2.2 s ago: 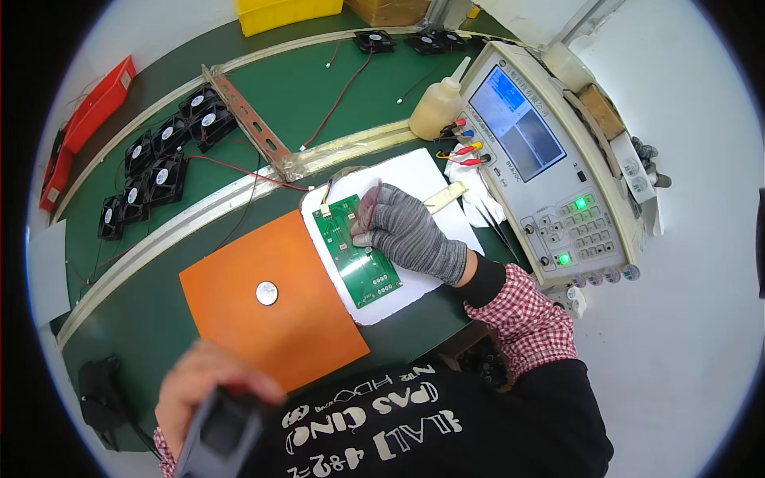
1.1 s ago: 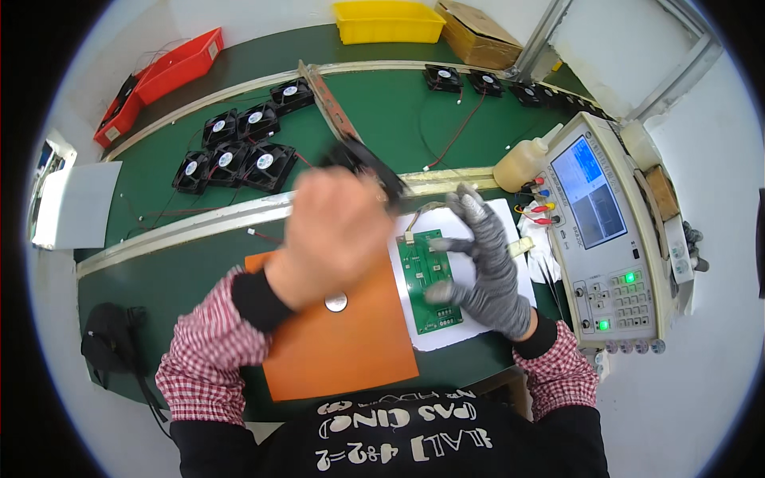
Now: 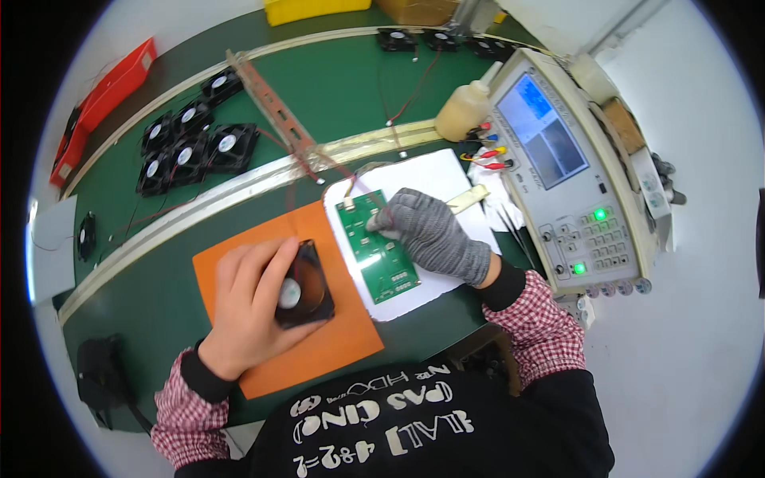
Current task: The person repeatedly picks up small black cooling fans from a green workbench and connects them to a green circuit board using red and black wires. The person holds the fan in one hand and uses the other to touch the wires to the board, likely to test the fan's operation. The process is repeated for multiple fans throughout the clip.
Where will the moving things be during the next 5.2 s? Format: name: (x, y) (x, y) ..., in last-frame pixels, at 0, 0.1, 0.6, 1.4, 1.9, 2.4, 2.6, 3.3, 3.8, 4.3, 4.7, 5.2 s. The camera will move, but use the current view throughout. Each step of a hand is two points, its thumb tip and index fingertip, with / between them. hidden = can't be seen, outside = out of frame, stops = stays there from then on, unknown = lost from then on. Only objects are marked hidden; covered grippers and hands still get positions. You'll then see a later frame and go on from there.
small black cooling fan: (299, 287) (305, 347) (219, 393) (284, 155) (402, 45) stops
small black cooling fan: (229, 148) (229, 148) (229, 148) (125, 166) (87, 178) (298, 299) (297, 299) (220, 402) (358, 94) (370, 48) stops
small black cooling fan: (188, 160) (188, 160) (188, 160) (188, 160) (188, 160) (188, 160) (188, 160) (188, 160) (232, 203) (332, 284) (276, 273) (299, 320)
cream-handled utility knife: (467, 198) (467, 198) (467, 198) (467, 198) (467, 198) (467, 198) (467, 198) (467, 198) (467, 198) (467, 198) (467, 198) (453, 209)
left hand: (313, 322)/(295, 248) (319, 377)/(286, 293) (235, 389)/(304, 380) (278, 185)/(278, 121) (79, 179)/(70, 178) (319, 337)/(295, 251) (317, 333)/(296, 253) (152, 440)/(269, 357) (292, 155)/(280, 65) (375, 317)/(307, 185) (237, 221)/(261, 230) (285, 312)/(277, 284)
right hand: (384, 238)/(375, 226) (386, 234)/(382, 225) (380, 236)/(375, 230) (402, 204)/(411, 163) (404, 344)/(391, 339) (390, 235)/(382, 221) (391, 239)/(376, 234) (384, 237)/(379, 234) (392, 236)/(387, 231) (358, 333)/(322, 254) (388, 319)/(365, 308) (471, 211)/(456, 188)

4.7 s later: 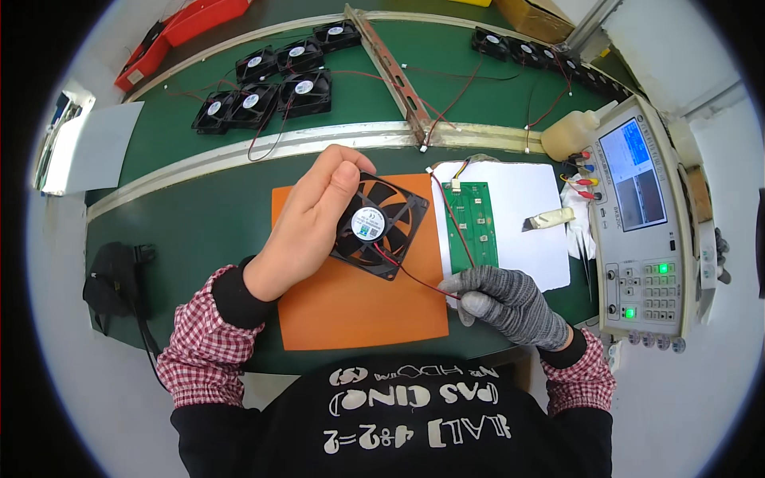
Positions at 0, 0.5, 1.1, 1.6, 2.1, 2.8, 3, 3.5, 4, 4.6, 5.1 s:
small black cooling fan: (373, 226) (380, 280) (398, 296) (402, 293) (402, 291) (411, 285) (406, 287) (402, 286) (401, 284) (404, 284) (410, 284)
cream-handled utility knife: (549, 220) (543, 219) (434, 286) (436, 284) (440, 297) (463, 308) (446, 322) (453, 308) (444, 290) (433, 286) (506, 252)
left hand: (352, 161)/(368, 179) (369, 268)/(366, 238) (399, 340)/(399, 248) (407, 332)/(390, 253) (407, 326)/(390, 254) (399, 302)/(394, 297) (392, 286)/(388, 274) (397, 290)/(398, 236) (395, 328)/(398, 247) (394, 334)/(409, 268) (402, 325)/(415, 242)
right hand: (466, 303)/(444, 287) (557, 226)/(551, 200) (437, 303)/(438, 270) (446, 305)/(442, 282) (408, 307)/(436, 290) (429, 323)/(457, 301) (417, 336)/(441, 314) (435, 323)/(434, 293) (433, 299)/(435, 276) (429, 298)/(434, 275) (508, 240)/(523, 211)

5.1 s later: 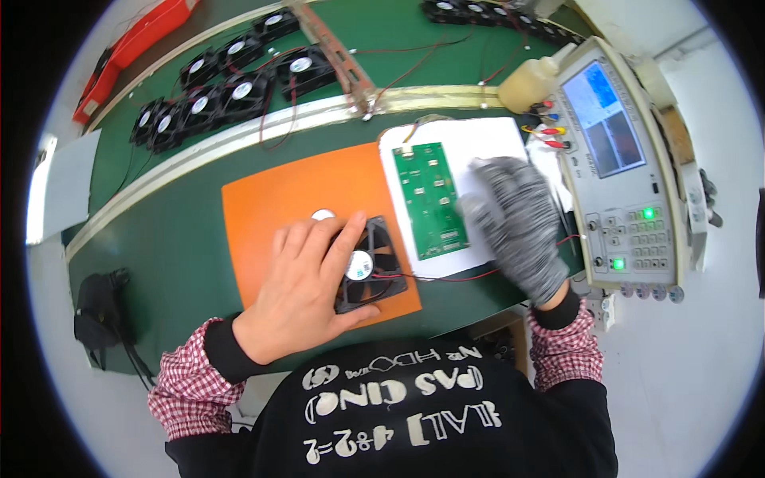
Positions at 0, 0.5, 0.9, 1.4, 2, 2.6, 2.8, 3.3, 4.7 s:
small black cooling fan: (362, 264) (228, 148) (333, 244) (319, 226) (341, 257) (352, 251) hidden (413, 357) (475, 2)
small black cooling fan: (304, 69) (304, 69) (304, 69) (304, 69) (304, 69) (304, 69) (304, 69) (304, 69) (160, 137)
cream-handled utility knife: (460, 215) (523, 174) stops
left hand: (366, 309)/(361, 219) (244, 174)/(215, 103) (324, 290)/(338, 197) (336, 265)/(319, 176) (333, 281)/(329, 222) (332, 286)/(331, 220) outside/(307, 347) (106, 276)/(308, 304) (158, 111)/(157, 92)
right hand: (466, 203)/(479, 170) (460, 198)/(452, 183) (460, 185)/(435, 175) (437, 189)/(426, 171) (441, 199)/(422, 177) (439, 197)/(429, 178) (428, 190)/(427, 185) (430, 192)/(425, 186) (450, 264)/(443, 254)

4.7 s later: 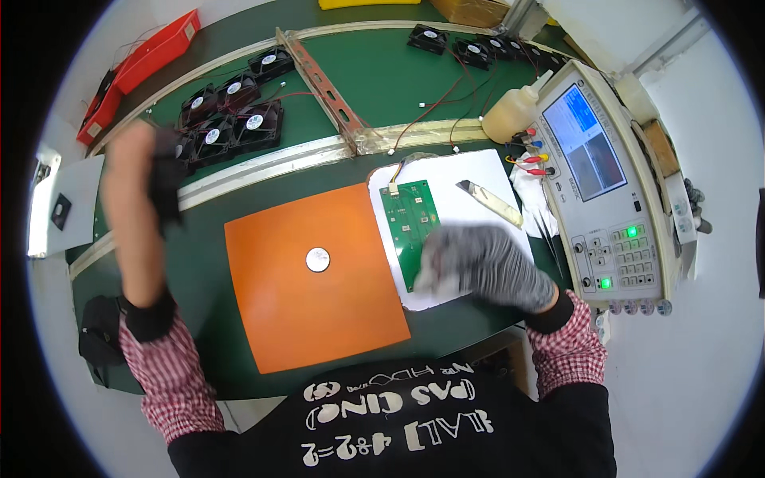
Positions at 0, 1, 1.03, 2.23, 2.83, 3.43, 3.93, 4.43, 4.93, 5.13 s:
small black cooling fan: (165, 179) (247, 363) (225, 369) (442, 37) stops
small black cooling fan: (257, 125) (257, 125) (257, 125) (328, 275) (268, 223) (331, 273) (273, 457) (414, 43) stops
small black cooling fan: (183, 151) (183, 151) (183, 151) (183, 151) (183, 151) (183, 151) (183, 151) (280, 247) (369, 315) (162, 168)
left hand: (161, 156)/(160, 136) (296, 412)/(252, 279) (260, 444)/(270, 298) (334, 310)/(343, 233) (264, 260)/(287, 233) (340, 314)/(321, 231) (269, 465)/(311, 400) (307, 176)/(291, 136) (283, 313)/(289, 312) (172, 225)/(164, 222)
right hand: (436, 296)/(430, 287) (419, 226)/(417, 221) (416, 227)/(415, 221) (426, 261)/(415, 216) (433, 227)/(429, 216) (428, 226)/(419, 220) (426, 227)/(421, 222) (453, 197)/(451, 182) (422, 276)/(394, 246) (466, 212)/(452, 196)

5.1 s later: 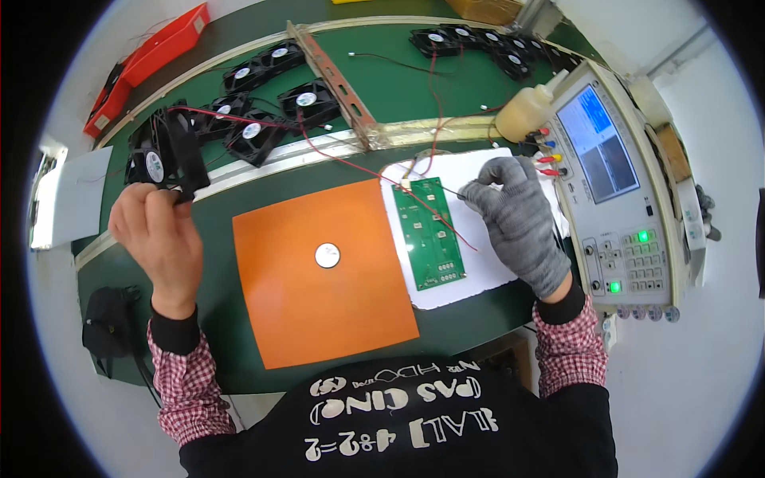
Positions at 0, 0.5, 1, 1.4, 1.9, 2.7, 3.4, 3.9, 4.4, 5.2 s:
small black cooling fan: (182, 149) (341, 261) (311, 321) (331, 266) (333, 361) (464, 61) stops
small black cooling fan: (308, 104) (308, 104) (308, 104) (308, 104) (308, 104) (312, 96) (202, 151) (323, 263) (309, 375) (401, 87)
small black cooling fan: (255, 136) (255, 136) (255, 136) (255, 136) (255, 136) (255, 136) (255, 136) (255, 136) (255, 136) (329, 226)
left hand: (189, 205)/(181, 202) (353, 304)/(345, 233) (330, 360)/(270, 280) (343, 306)/(337, 224) (298, 454)/(300, 302) (317, 124)/(312, 64) (178, 120)/(177, 118) (346, 312)/(334, 215) outside/(266, 339) (310, 168)/(278, 100)
right hand: (481, 209)/(468, 192) (436, 221)/(441, 212) (434, 225)/(437, 217) (436, 229)/(442, 216) (435, 228)/(440, 218) (445, 207)/(452, 194) (454, 221)/(451, 209) (436, 231)/(442, 219) (431, 231)/(440, 221) (449, 208)/(455, 200)

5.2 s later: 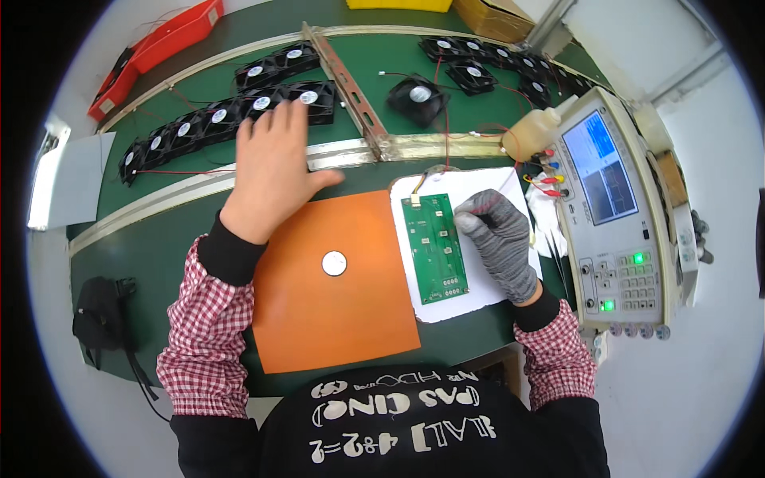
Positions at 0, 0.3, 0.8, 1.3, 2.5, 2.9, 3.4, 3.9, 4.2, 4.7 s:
small black cooling fan: (417, 100) (424, 64) stops
small black cooling fan: (343, 233) (365, 262) (299, 214) (347, 263) (451, 116) (492, 94) stops
small black cooling fan: (221, 119) (221, 119) (221, 119) (221, 119) (221, 119) (475, 213) (283, 204) (361, 273) (305, 423) (275, 323)
left hand: (321, 172)/(295, 102) (359, 275)/(381, 223) (282, 239)/(320, 219) (351, 312)/(355, 226) (365, 154)/(376, 78) (421, 237)/(453, 147) (248, 178)/(255, 168) (363, 310)/(358, 225) (338, 397)/(325, 335) (339, 339)/(324, 259)
right hand: (454, 220)/(460, 212) (439, 245)/(449, 190) (450, 236)/(449, 225) (446, 236)/(438, 229) (458, 217)/(458, 206) (432, 298)/(422, 264) (449, 260)/(445, 247) (436, 243)/(429, 235) (434, 242)/(433, 232) (432, 242)/(435, 234)

